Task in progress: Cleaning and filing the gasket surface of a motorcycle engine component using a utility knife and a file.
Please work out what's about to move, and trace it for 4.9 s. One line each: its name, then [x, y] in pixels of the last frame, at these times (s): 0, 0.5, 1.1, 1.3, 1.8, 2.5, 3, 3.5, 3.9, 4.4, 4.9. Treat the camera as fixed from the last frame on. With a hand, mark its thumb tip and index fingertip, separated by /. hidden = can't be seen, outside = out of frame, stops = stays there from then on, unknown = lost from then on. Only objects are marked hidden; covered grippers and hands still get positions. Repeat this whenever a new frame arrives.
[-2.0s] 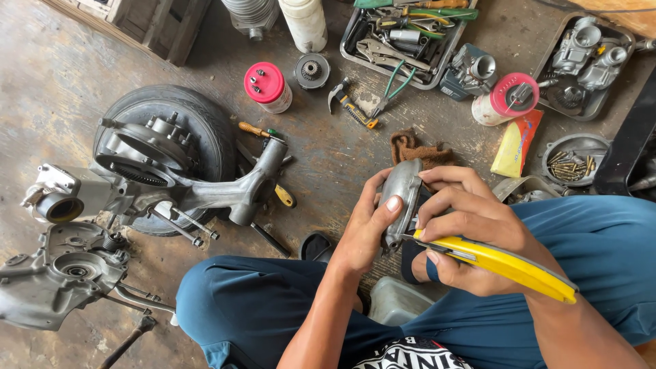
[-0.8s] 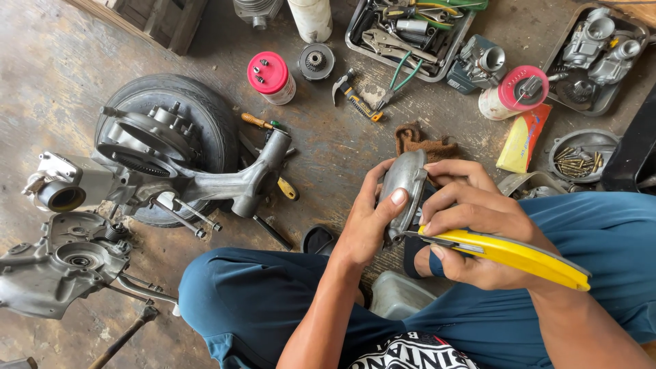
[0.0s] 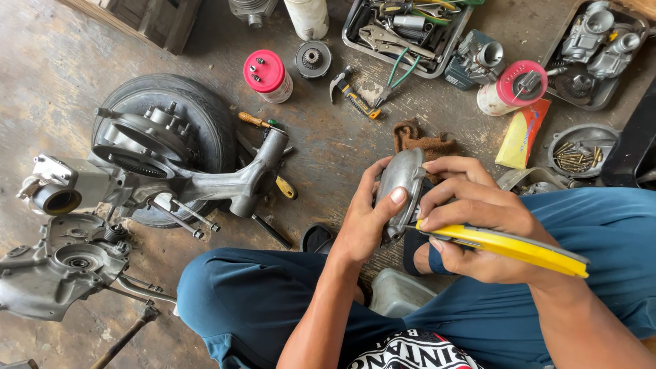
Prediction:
round silver engine cover with lever: [402, 190] [401, 191] [401, 191] [402, 192] [402, 191] [397, 186] [392, 186] [390, 186] [382, 182] [369, 181] [370, 180]
yellow utility knife: [500, 246] [495, 245] [502, 240] [498, 241] [520, 225] [457, 218] [498, 230] [476, 219] [476, 226] [472, 220] [489, 192]
left hand: [398, 194]/[393, 161] [397, 192]/[392, 160] [396, 193]/[392, 162] [397, 193]/[393, 162] [394, 191]/[396, 161] [381, 179]/[398, 161] [370, 176]/[390, 158] [355, 167]/[403, 172] [340, 162]/[402, 166] [320, 173]/[382, 157] [321, 171]/[392, 156]
right hand: [438, 245]/[426, 229] [435, 247]/[423, 230] [437, 251]/[426, 230] [434, 247]/[424, 228] [446, 234]/[441, 211] [411, 220]/[425, 176] [439, 211]/[424, 202] [411, 225]/[410, 203] [414, 225]/[413, 202] [412, 220]/[407, 200] [425, 201]/[430, 187]

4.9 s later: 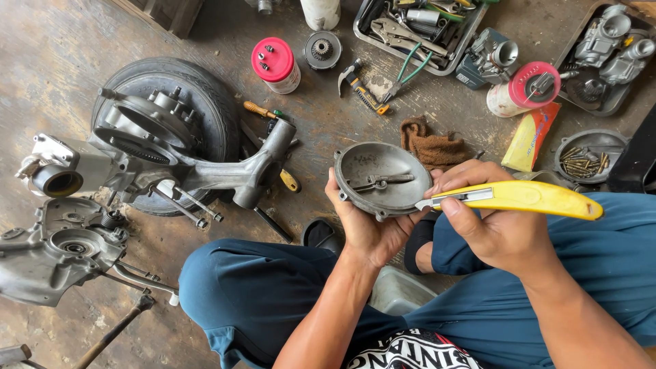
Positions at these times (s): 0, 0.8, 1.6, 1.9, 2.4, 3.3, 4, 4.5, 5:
round silver engine cover with lever: [382, 179] [381, 180] [397, 184] [402, 187] [397, 185] [429, 159] [427, 175] [435, 185] [432, 195]
yellow utility knife: [512, 197] [494, 189] [504, 224] [489, 232] [495, 232] [494, 221] [589, 214] [591, 238] [584, 266]
left hand: [332, 168]/[406, 155] [329, 169]/[402, 153] [343, 167]/[412, 155] [354, 165]/[431, 177] [352, 169]/[422, 170] [426, 190]/[401, 145] [391, 190]/[429, 157] [404, 200]/[446, 165] [417, 218]/[429, 164]
right hand: [443, 204]/[450, 189] [432, 205]/[438, 195] [443, 209]/[445, 183] [432, 228]/[423, 202] [426, 214]/[430, 195] [452, 195]/[472, 184] [561, 186]/[527, 163] [485, 207]/[509, 184] [475, 225]/[495, 208]

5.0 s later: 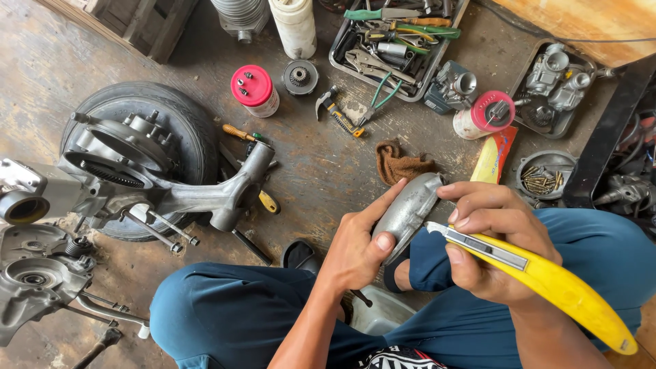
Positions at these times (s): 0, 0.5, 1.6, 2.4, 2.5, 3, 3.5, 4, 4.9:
yellow utility knife: [540, 276] [525, 274] [534, 266] [553, 237] [542, 240] [535, 246] [537, 236] [530, 233] [541, 237]
left hand: [396, 235]/[403, 184] [393, 234]/[400, 183] [400, 236]/[394, 182] [404, 236]/[393, 181] [403, 235]/[393, 181] [405, 237]/[394, 181] [409, 240]/[393, 182] [413, 242]/[394, 185] [407, 238]/[397, 184]
right hand: [446, 240]/[464, 225] [444, 234]/[456, 220] [444, 237]/[448, 223] [454, 233]/[456, 213] [447, 236]/[451, 215] [440, 236]/[446, 222] [446, 234]/[452, 219] [444, 239]/[449, 222] [450, 235]/[453, 216]

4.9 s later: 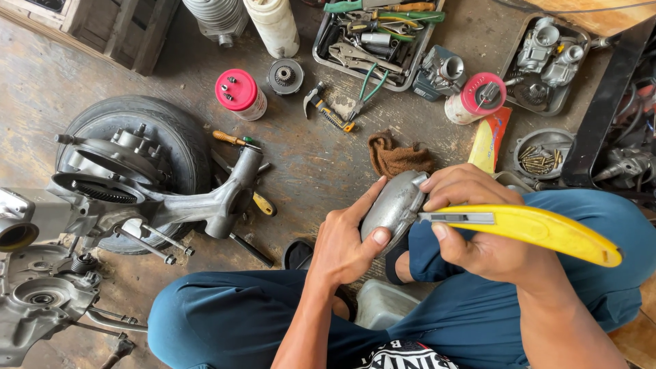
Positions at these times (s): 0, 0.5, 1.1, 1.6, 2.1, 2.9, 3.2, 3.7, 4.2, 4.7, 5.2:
yellow utility knife: [524, 225] [524, 232] [523, 239] [521, 243] [520, 252] [516, 251] [516, 245] [510, 244] [495, 272] stops
left hand: [391, 234]/[382, 179] [387, 232]/[383, 182] [383, 228]/[385, 184] [383, 227]/[385, 184] [383, 227]/[388, 186] [379, 225]/[390, 189] [378, 223]/[391, 188] [375, 217]/[398, 189] [377, 213]/[396, 190] [383, 213]/[392, 189] [383, 212]/[392, 191]
right hand: [432, 228]/[434, 210] [428, 230]/[432, 215] [428, 228]/[429, 212] [426, 229]/[428, 214] [422, 231]/[427, 218] [421, 230]/[424, 218] [421, 226]/[427, 214] [419, 224]/[425, 211] [409, 241]/[407, 229] stops

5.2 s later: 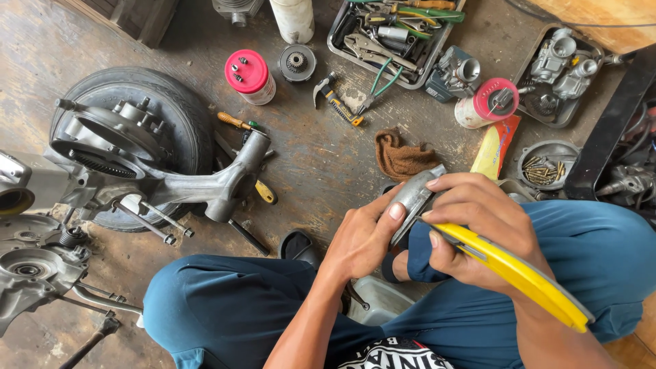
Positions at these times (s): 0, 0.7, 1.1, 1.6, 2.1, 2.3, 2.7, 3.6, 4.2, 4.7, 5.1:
round silver engine cover with lever: [415, 203] [410, 215] [412, 209] [412, 212] [407, 223] [406, 226] [403, 224] [403, 220] [402, 220] [405, 217] [402, 212]
yellow utility knife: [512, 270] [517, 232] [505, 234] [510, 249] [508, 227] [508, 224] [507, 229] [499, 248] [496, 261] [536, 227] [532, 224]
left hand: [398, 206]/[404, 187] [380, 192]/[415, 217] [385, 192]/[414, 202] [388, 194]/[416, 180] [389, 191]/[421, 208] [392, 191]/[421, 215] [393, 192]/[418, 204] [392, 192]/[409, 199] [393, 193]/[406, 196] [393, 193]/[413, 191] [392, 196]/[408, 183]
right hand: [426, 233]/[429, 222] [430, 226]/[431, 206] [421, 227]/[421, 211] [423, 229]/[425, 213] [427, 228]/[432, 207] [425, 225]/[434, 205] [425, 232]/[429, 212] [420, 232]/[428, 218] [419, 249]/[425, 234] [449, 210]/[462, 186] [447, 212]/[459, 186]

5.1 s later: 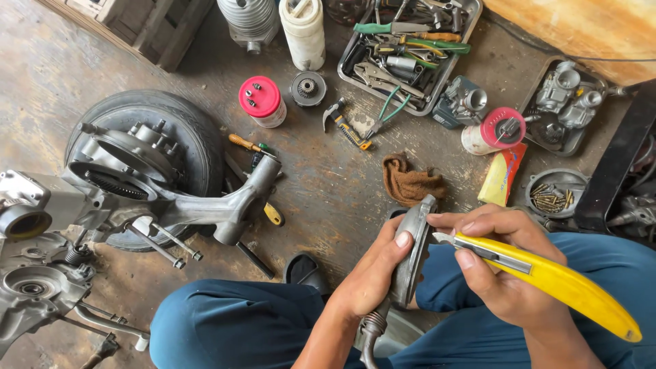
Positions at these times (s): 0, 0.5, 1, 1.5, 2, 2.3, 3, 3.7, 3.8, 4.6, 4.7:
round silver engine cover with lever: [411, 252] [396, 237] stops
yellow utility knife: [546, 277] [509, 278] [487, 278] [485, 282] [487, 278] [484, 282] [485, 281] [485, 279] [484, 281] [496, 273] [495, 273]
left hand: [401, 236]/[415, 219] [375, 210]/[406, 233] [374, 212]/[398, 220] [375, 213]/[400, 220] [374, 211]/[399, 229] [373, 211]/[397, 233] [374, 213]/[400, 228] [375, 213]/[401, 223] [374, 212]/[401, 223] [372, 210]/[410, 219] [371, 210]/[410, 226]
right hand: [458, 256]/[471, 232] [429, 269]/[436, 251] [422, 277]/[423, 252] [420, 277]/[418, 257] [420, 274]/[419, 253] [419, 279]/[417, 258] [417, 276]/[418, 255] [418, 277]/[419, 257] [418, 275]/[418, 253] [424, 279]/[423, 257] [423, 276]/[423, 257]

